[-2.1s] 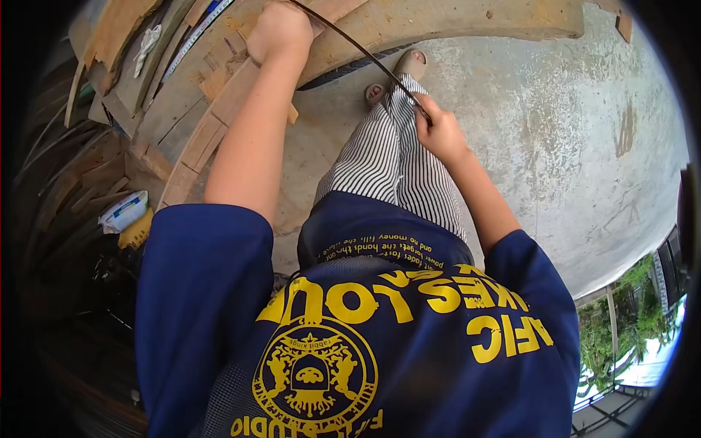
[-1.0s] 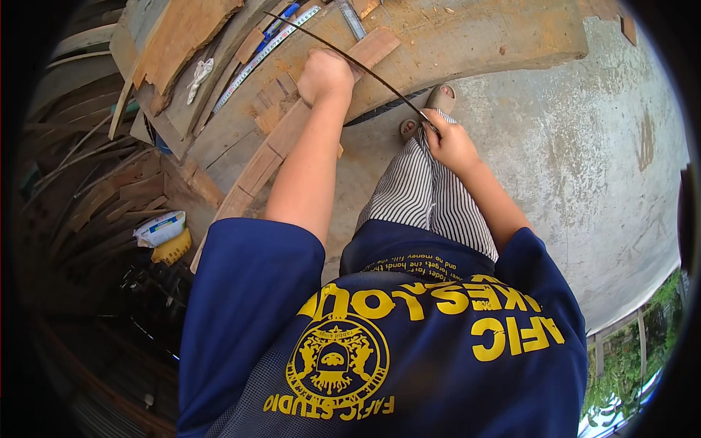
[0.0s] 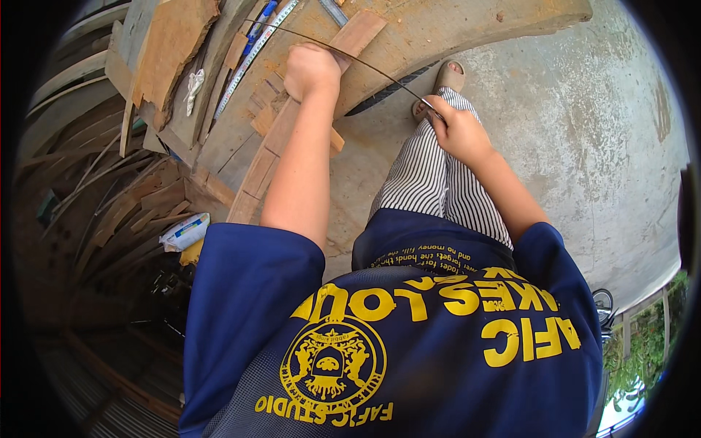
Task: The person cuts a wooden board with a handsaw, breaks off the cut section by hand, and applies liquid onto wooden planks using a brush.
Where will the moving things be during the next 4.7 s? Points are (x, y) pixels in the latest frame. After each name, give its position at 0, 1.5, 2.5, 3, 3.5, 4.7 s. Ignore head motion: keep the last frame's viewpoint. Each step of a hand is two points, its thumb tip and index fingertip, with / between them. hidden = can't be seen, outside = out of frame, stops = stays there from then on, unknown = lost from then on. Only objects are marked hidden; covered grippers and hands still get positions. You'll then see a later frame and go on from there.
handsaw with narrow dark blade: (356, 59) (364, 67) (386, 71) (379, 60) (387, 61) (432, 87)
left hand: (305, 43)/(309, 57) (325, 45)/(321, 57) (317, 52)/(320, 73) (323, 51)/(324, 69) (328, 50)/(330, 70) (306, 45)/(312, 62)
right hand: (439, 119)/(432, 106) (414, 116)/(410, 101) (453, 130)/(448, 116) (435, 112)/(430, 99) (452, 129)/(453, 122) (485, 145)/(491, 144)

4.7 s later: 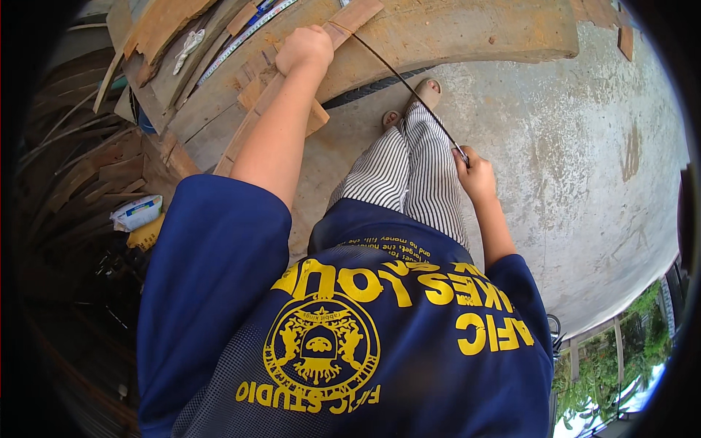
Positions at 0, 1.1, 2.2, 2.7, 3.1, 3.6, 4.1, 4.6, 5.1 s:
handsaw with narrow dark blade: (414, 93) (395, 56) (414, 73) (417, 82) (433, 100) (420, 98) (399, 84) (400, 84) (388, 73)
left hand: (310, 29)/(310, 47) (312, 29)/(310, 48) (319, 31)/(318, 51) (323, 35)/(321, 56) (318, 33)/(316, 54) (324, 37)/(319, 56) (323, 37)/(315, 55) (326, 36)/(320, 54) (330, 36)/(325, 55)
right hand: (454, 152)/(460, 153) (435, 110)/(442, 109) (463, 126)/(466, 123) (467, 141)/(467, 138) (473, 155)/(474, 151) (464, 159)/(466, 154) (447, 146)/(449, 144) (448, 148)/(449, 145) (436, 139)/(439, 137)

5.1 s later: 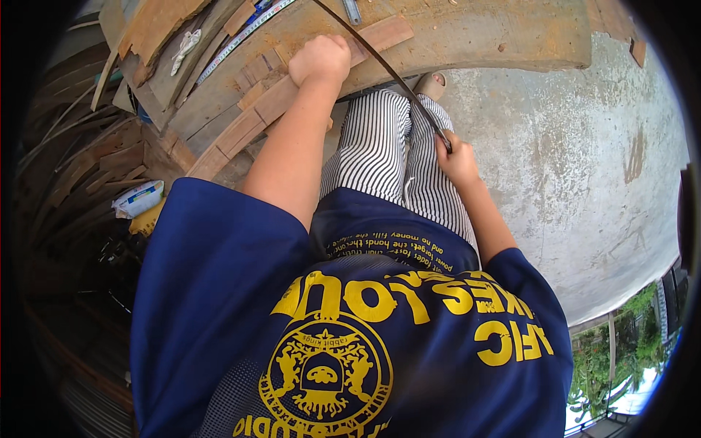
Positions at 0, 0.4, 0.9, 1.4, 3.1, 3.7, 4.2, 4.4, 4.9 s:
handsaw with narrow dark blade: (392, 72) (420, 102) (406, 89) (389, 60) (405, 85) (367, 41) (350, 33) (378, 62) (376, 62)
right hand: (438, 142)/(441, 139) (456, 165)/(457, 162) (443, 153)/(446, 149) (432, 126)/(434, 123) (449, 158)/(452, 154) (423, 109)/(426, 107) (414, 95)/(417, 91) (429, 131)/(432, 127) (431, 130)/(433, 125)

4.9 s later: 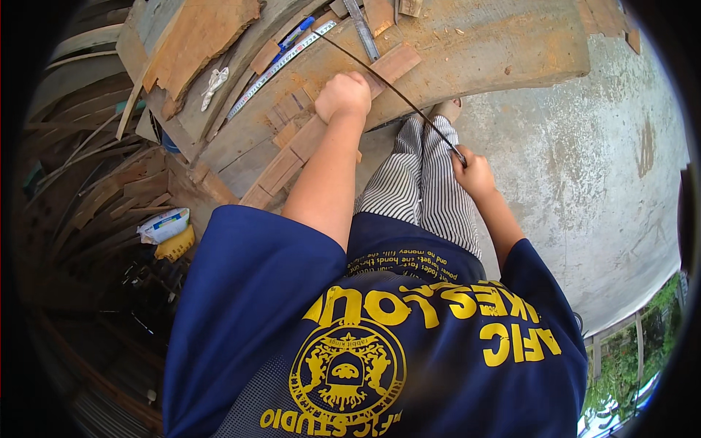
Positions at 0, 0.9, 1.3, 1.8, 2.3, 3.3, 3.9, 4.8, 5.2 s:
handsaw with narrow dark blade: (399, 93) (382, 78) (423, 114) (471, 145) (431, 123) (440, 127) (444, 144) (446, 153) (446, 156)
long narrow wooden board with cross marks: (306, 138) (305, 134) (306, 131) (309, 128) (305, 141) (292, 135) (286, 129) stops
left hand: (350, 75)/(348, 92) (350, 72)/(347, 88) (350, 69)/(346, 85) (357, 62)/(354, 75) (366, 92)/(360, 93) (356, 89)/(354, 82) (357, 85)/(354, 82) (358, 82)/(355, 79) (360, 81)/(361, 81)
right hand: (453, 155)/(455, 150) (441, 137)/(443, 132) (469, 188)/(471, 183) (501, 255)/(509, 246) (475, 257)/(485, 242) (483, 213)/(490, 201) (479, 226)/(486, 213) (481, 230)/(488, 223) (489, 236)/(498, 227)

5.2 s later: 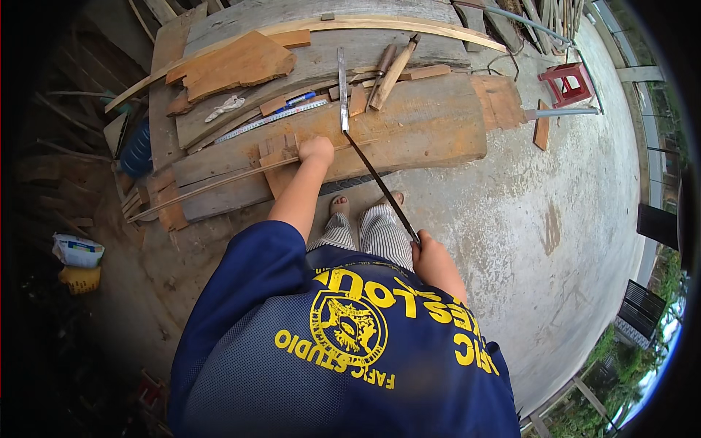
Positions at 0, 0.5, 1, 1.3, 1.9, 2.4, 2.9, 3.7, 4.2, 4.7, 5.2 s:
handsaw with narrow dark blade: (383, 187) (385, 197) (386, 202) (387, 202) (390, 200) (373, 191) (367, 188) (386, 175) (389, 177) (392, 176) (386, 174)
long narrow wooden board with cross marks: (257, 171) (258, 183) (258, 183) (262, 184) (275, 178) (282, 175) (282, 175) (291, 178) (285, 173) stops
left hand: (324, 148)/(323, 151) (326, 160)/(326, 156) (335, 170)/(329, 160) (332, 173)/(328, 165) (336, 172)/(331, 161) (340, 177)/(334, 165) (340, 175)/(332, 164) (352, 167)/(350, 157) (326, 199)/(298, 182) (312, 189)/(269, 190) (300, 181)/(254, 182)
right hand: (416, 244)/(421, 241) (418, 250)/(423, 249) (421, 257)/(425, 257) (421, 257)/(422, 256) (428, 255)/(430, 253) (405, 242)/(407, 237) (401, 234)/(401, 230) (416, 230)/(418, 228) (412, 227)/(414, 229) (411, 228)/(412, 232) (405, 229)/(407, 230)

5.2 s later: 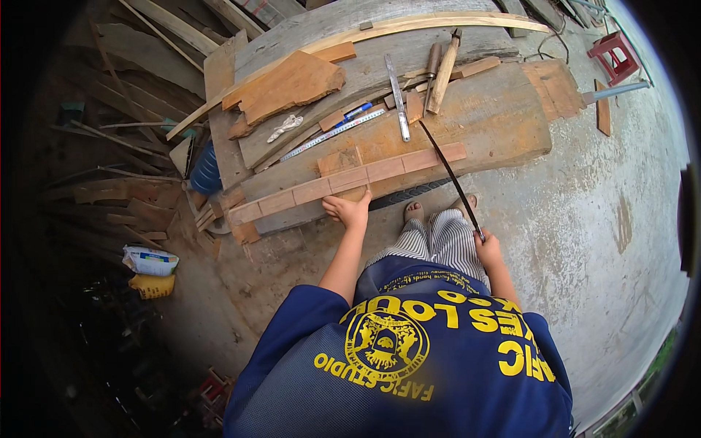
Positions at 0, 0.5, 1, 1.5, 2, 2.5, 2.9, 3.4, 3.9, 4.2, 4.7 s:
handsaw with narrow dark blade: (453, 178) (453, 180) (443, 181) (440, 185) (437, 188) (436, 188) (437, 192) (445, 224) (447, 218) (432, 190) (431, 184)
long narrow wooden board with cross marks: (348, 180) (352, 177) (351, 183) (359, 183) (372, 176) stops
left hand: (367, 193)/(322, 196) (323, 181)/(329, 182) (317, 195)/(319, 200) (412, 146)/(401, 151) (409, 149)/(400, 163) (409, 149)/(399, 163) (406, 150)/(397, 165) (406, 150)/(397, 166) (408, 151)/(399, 168) (404, 149)/(396, 166) (406, 147)/(397, 162)
right hand: (475, 234)/(478, 236) (476, 234)/(477, 235) (470, 233)/(472, 232) (466, 237)/(467, 240) (461, 242)/(462, 244) (461, 242)/(462, 245) (463, 249)/(465, 248) (474, 272)/(474, 267) (475, 263)/(475, 258) (460, 239)/(462, 236) (456, 232)/(457, 229)

